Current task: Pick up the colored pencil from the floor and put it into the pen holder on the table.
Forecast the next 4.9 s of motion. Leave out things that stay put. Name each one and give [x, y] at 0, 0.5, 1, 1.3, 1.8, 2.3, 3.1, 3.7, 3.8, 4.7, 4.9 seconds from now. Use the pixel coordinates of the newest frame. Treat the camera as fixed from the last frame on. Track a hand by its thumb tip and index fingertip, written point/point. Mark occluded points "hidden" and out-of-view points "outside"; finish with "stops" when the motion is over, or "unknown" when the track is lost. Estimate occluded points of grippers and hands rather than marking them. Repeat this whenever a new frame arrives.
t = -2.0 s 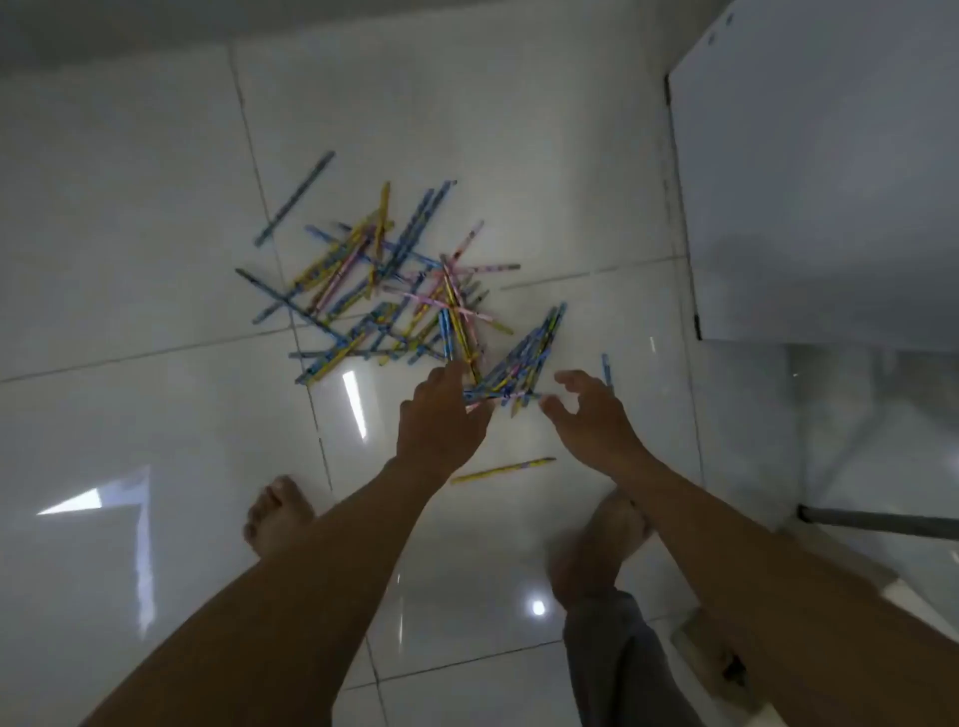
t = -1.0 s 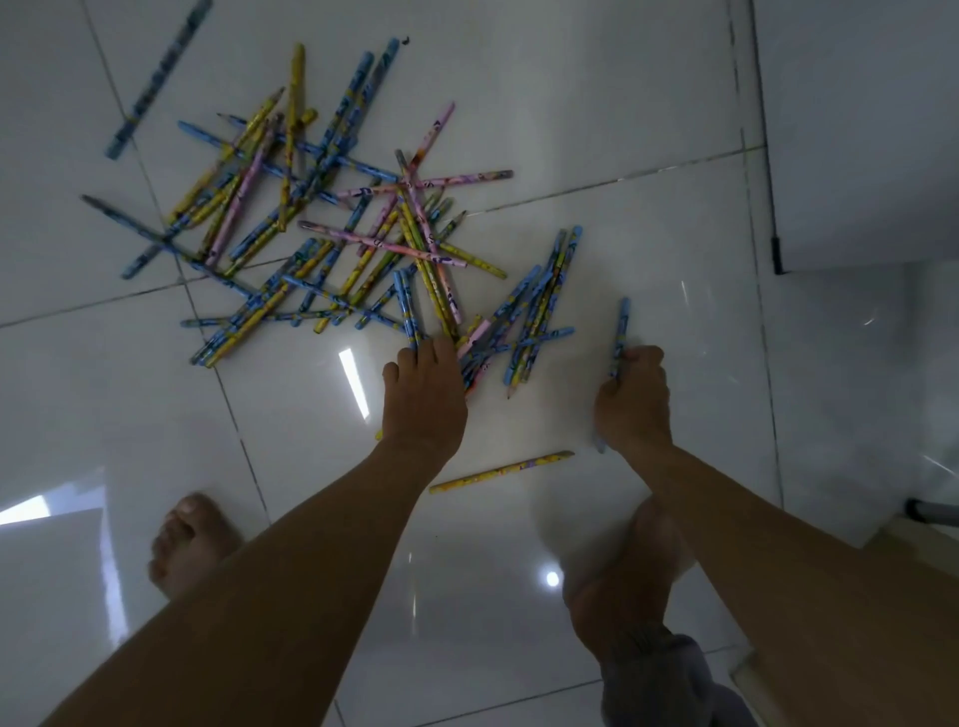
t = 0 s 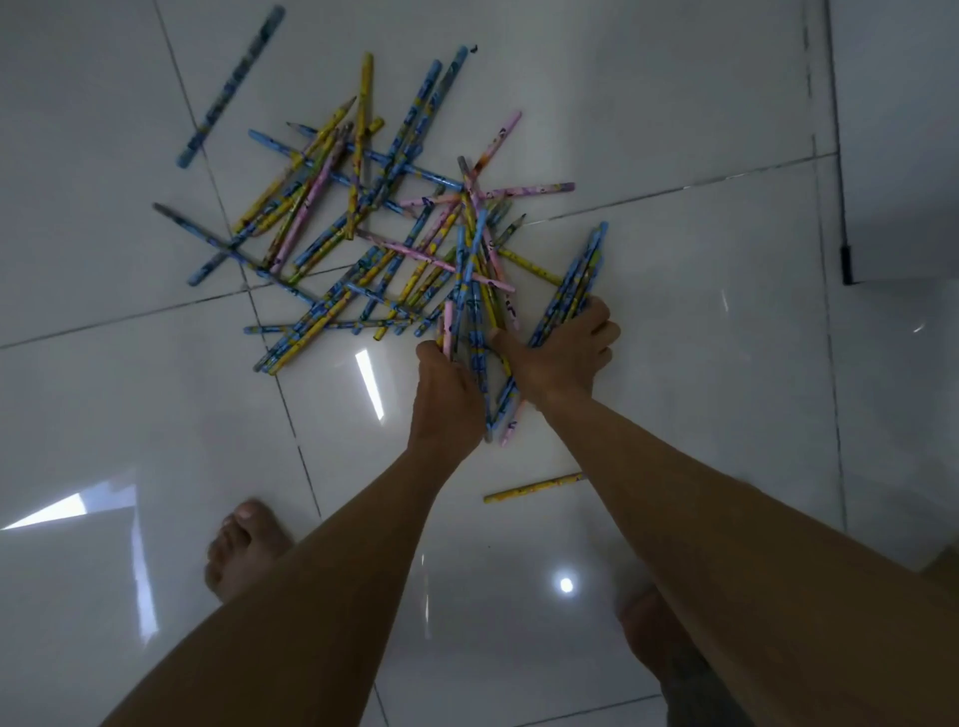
small bunch of blue, yellow and pink pencils: [462, 337] [475, 330] [452, 342] [440, 328] hidden hidden hidden hidden hidden hidden hidden
large bunch of blue, yellow and pink pencils: [557, 315] [530, 315] [553, 316] [560, 309] hidden hidden hidden hidden hidden hidden hidden
left hand: [458, 362]/[455, 367] [475, 359]/[474, 361] [460, 363]/[457, 363] [447, 332]/[452, 350] unknown
right hand: [487, 330]/[585, 302] [513, 329]/[550, 317] [535, 321]/[548, 321] [529, 300]/[530, 310] unknown

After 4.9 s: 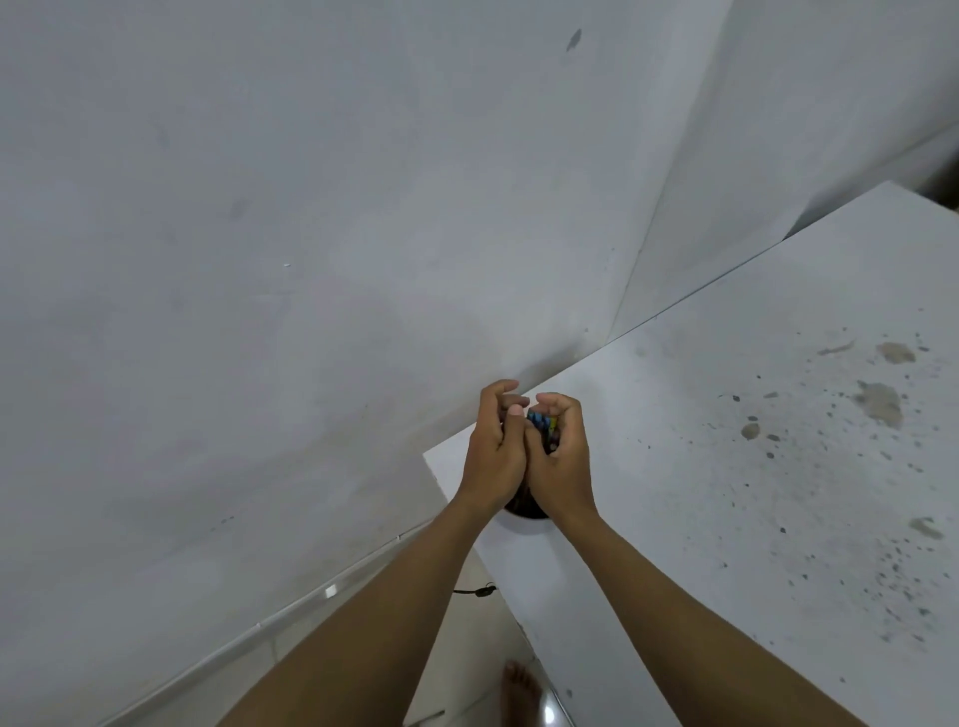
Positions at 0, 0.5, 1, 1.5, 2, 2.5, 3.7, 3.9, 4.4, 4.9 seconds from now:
left hand: [512, 405]/[521, 383] [485, 436]/[492, 418] [273, 650]/[286, 612] outside outside outside outside outside outside outside
right hand: [525, 419]/[535, 397] [509, 431]/[499, 416] [344, 629]/[319, 616] outside outside outside outside outside outside outside

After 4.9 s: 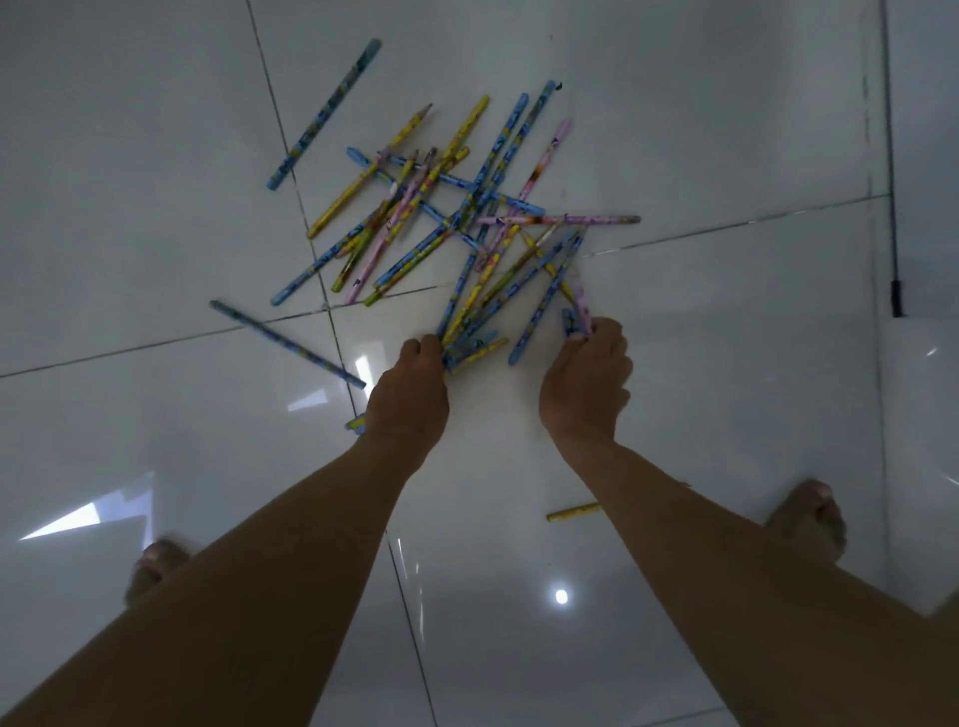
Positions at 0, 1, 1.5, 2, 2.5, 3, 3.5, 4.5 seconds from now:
bunch of mostly blue patterned pencils: [423, 387] [295, 376] [345, 366] [394, 343] [411, 316] [423, 115] hidden hidden
bunch of yellow, blue and pink patterned pencils: [580, 337] [524, 294] [496, 296] [512, 298] [523, 300] [703, 110] hidden hidden
left hand: [434, 371]/[432, 348] [298, 390]/[267, 380] [331, 374]/[318, 357] [384, 342]/[383, 342] [421, 296]/[419, 339] unknown
right hand: [582, 336]/[591, 326] [455, 254]/[555, 281] [454, 284]/[522, 281] [489, 286]/[535, 269] [494, 273]/[499, 297] unknown

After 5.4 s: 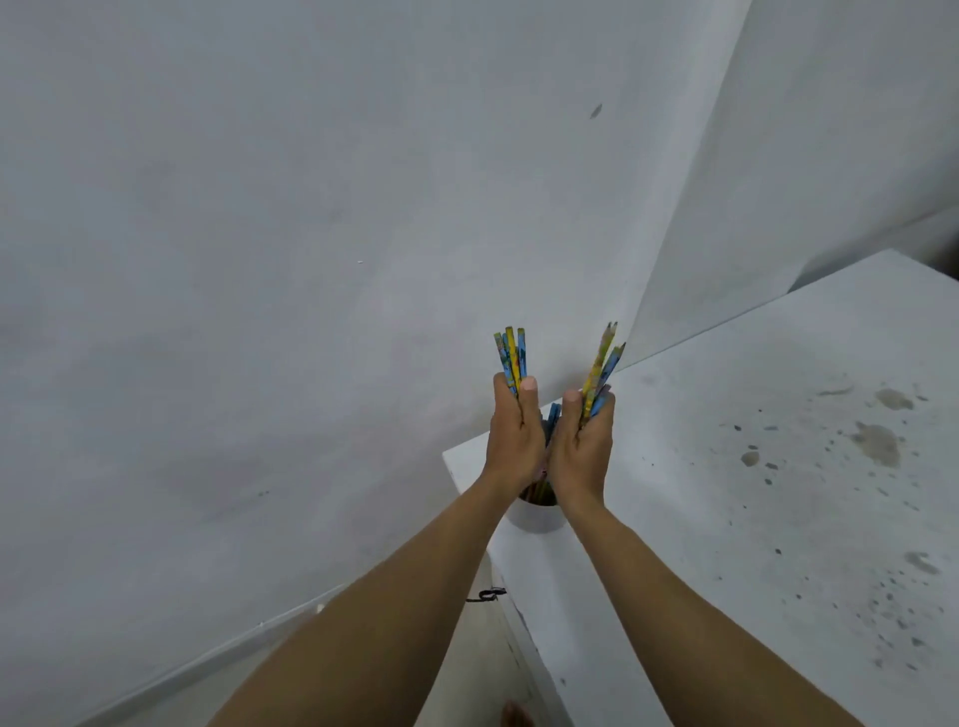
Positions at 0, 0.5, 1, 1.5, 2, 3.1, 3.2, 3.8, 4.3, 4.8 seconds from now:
bunch of mostly blue patterned pencils: [518, 393] [525, 429] [530, 431] [529, 443] [529, 443] hidden hidden hidden hidden hidden
bunch of yellow, blue and pink patterned pencils: [586, 402] [561, 422] [556, 427] [555, 448] [555, 448] hidden hidden hidden hidden hidden
left hand: [531, 374]/[535, 387] [532, 400]/[534, 398] [533, 408]/[540, 391] [514, 403]/[521, 389] [439, 563]/[447, 543] outside outside outside outside outside
right hand: [576, 387]/[573, 384] [550, 413]/[555, 404] [545, 425]/[557, 419] [568, 424]/[554, 417] [496, 562]/[483, 555] outside outside outside outside outside

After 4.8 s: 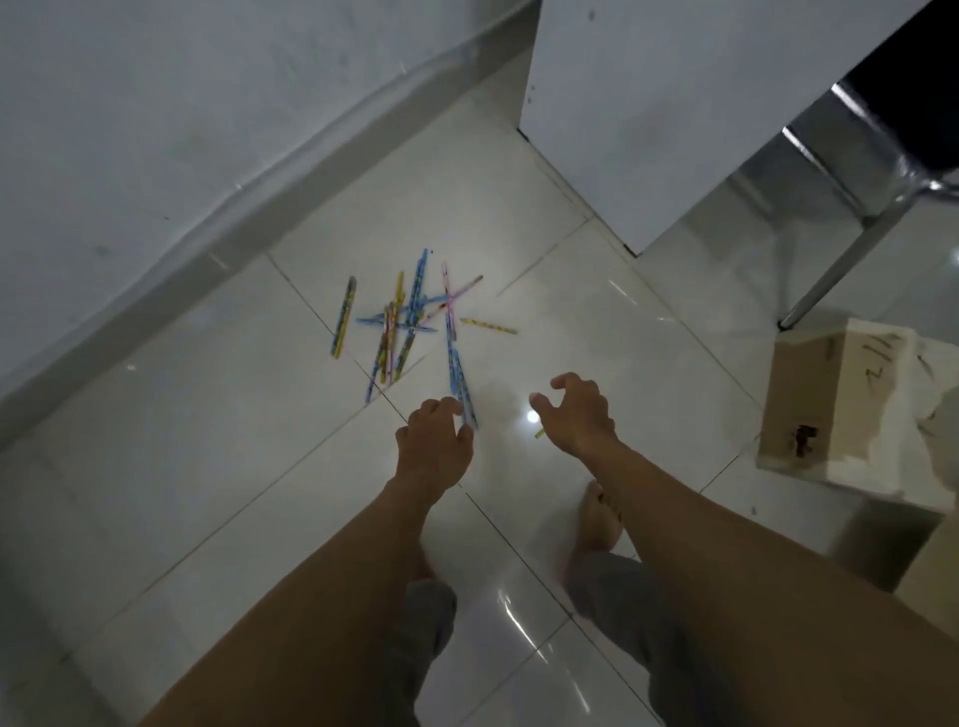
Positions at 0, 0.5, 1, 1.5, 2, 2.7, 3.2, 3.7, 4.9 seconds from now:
left hand: [467, 422]/[460, 410] [476, 395]/[460, 386] [466, 404]/[460, 388] [428, 397]/[427, 383] [405, 343]/[375, 334] [391, 347]/[360, 330] [389, 332]/[363, 323] [401, 342]/[381, 332] [404, 345]/[389, 337]
right hand: [534, 394]/[552, 385] [548, 398]/[573, 395] [533, 370]/[532, 351] [487, 328]/[476, 311] [474, 311]/[456, 309] [454, 311]/[449, 305] [429, 288]/[460, 288] [414, 307]/[445, 289] [440, 290]/[449, 289]

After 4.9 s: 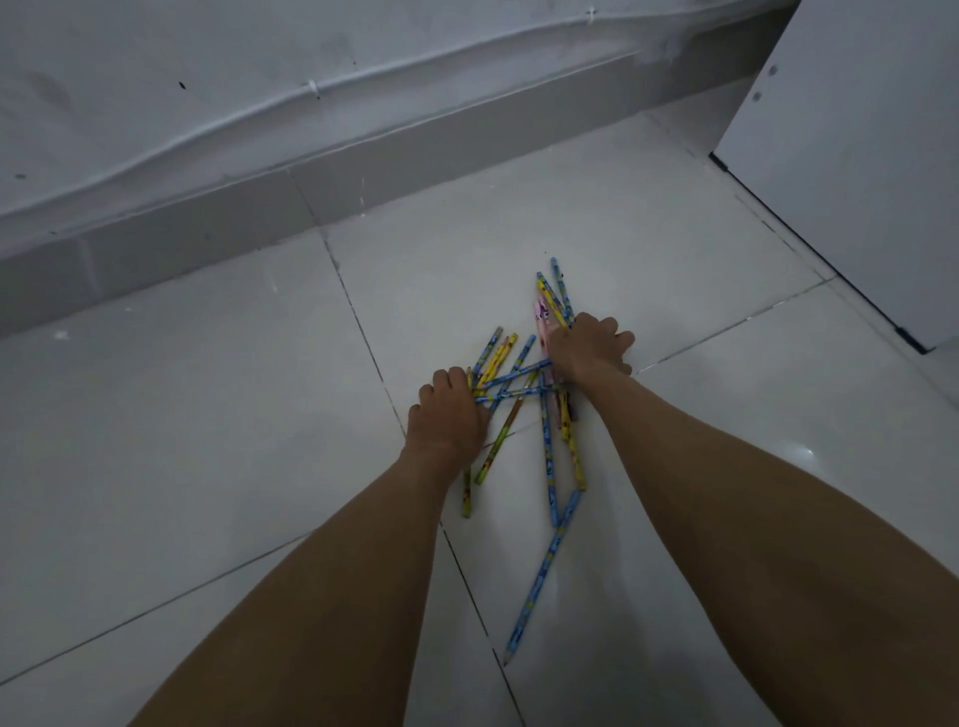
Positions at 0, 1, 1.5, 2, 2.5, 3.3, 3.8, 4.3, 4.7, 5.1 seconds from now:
bunch of mostly yellow and blue pencils: [470, 412] [460, 436] [477, 432] [485, 432] [482, 428] [515, 463] [559, 508] [520, 448] [514, 349] [493, 77]
bunch of blue, pink and yellow pencils: [560, 363] [560, 386] [544, 409] [534, 404] [538, 408] [576, 394] [635, 431] [620, 439] [604, 364] [705, 90]
left hand: [485, 398]/[462, 380] [464, 419]/[444, 407] [506, 444]/[461, 424] [511, 442]/[461, 422] [480, 435]/[464, 426] [545, 476]/[512, 485] [579, 544]/[544, 515] [531, 466]/[506, 459] [550, 331]/[532, 372] [542, 60]/[511, 147]
right hand: [565, 326]/[575, 332] [574, 387]/[581, 375] [503, 427]/[553, 383] [516, 400]/[551, 375] [516, 402]/[550, 380] [566, 391]/[578, 376] [622, 424]/[636, 410] [600, 423]/[609, 422] [574, 325]/[567, 346] outside/[645, 115]

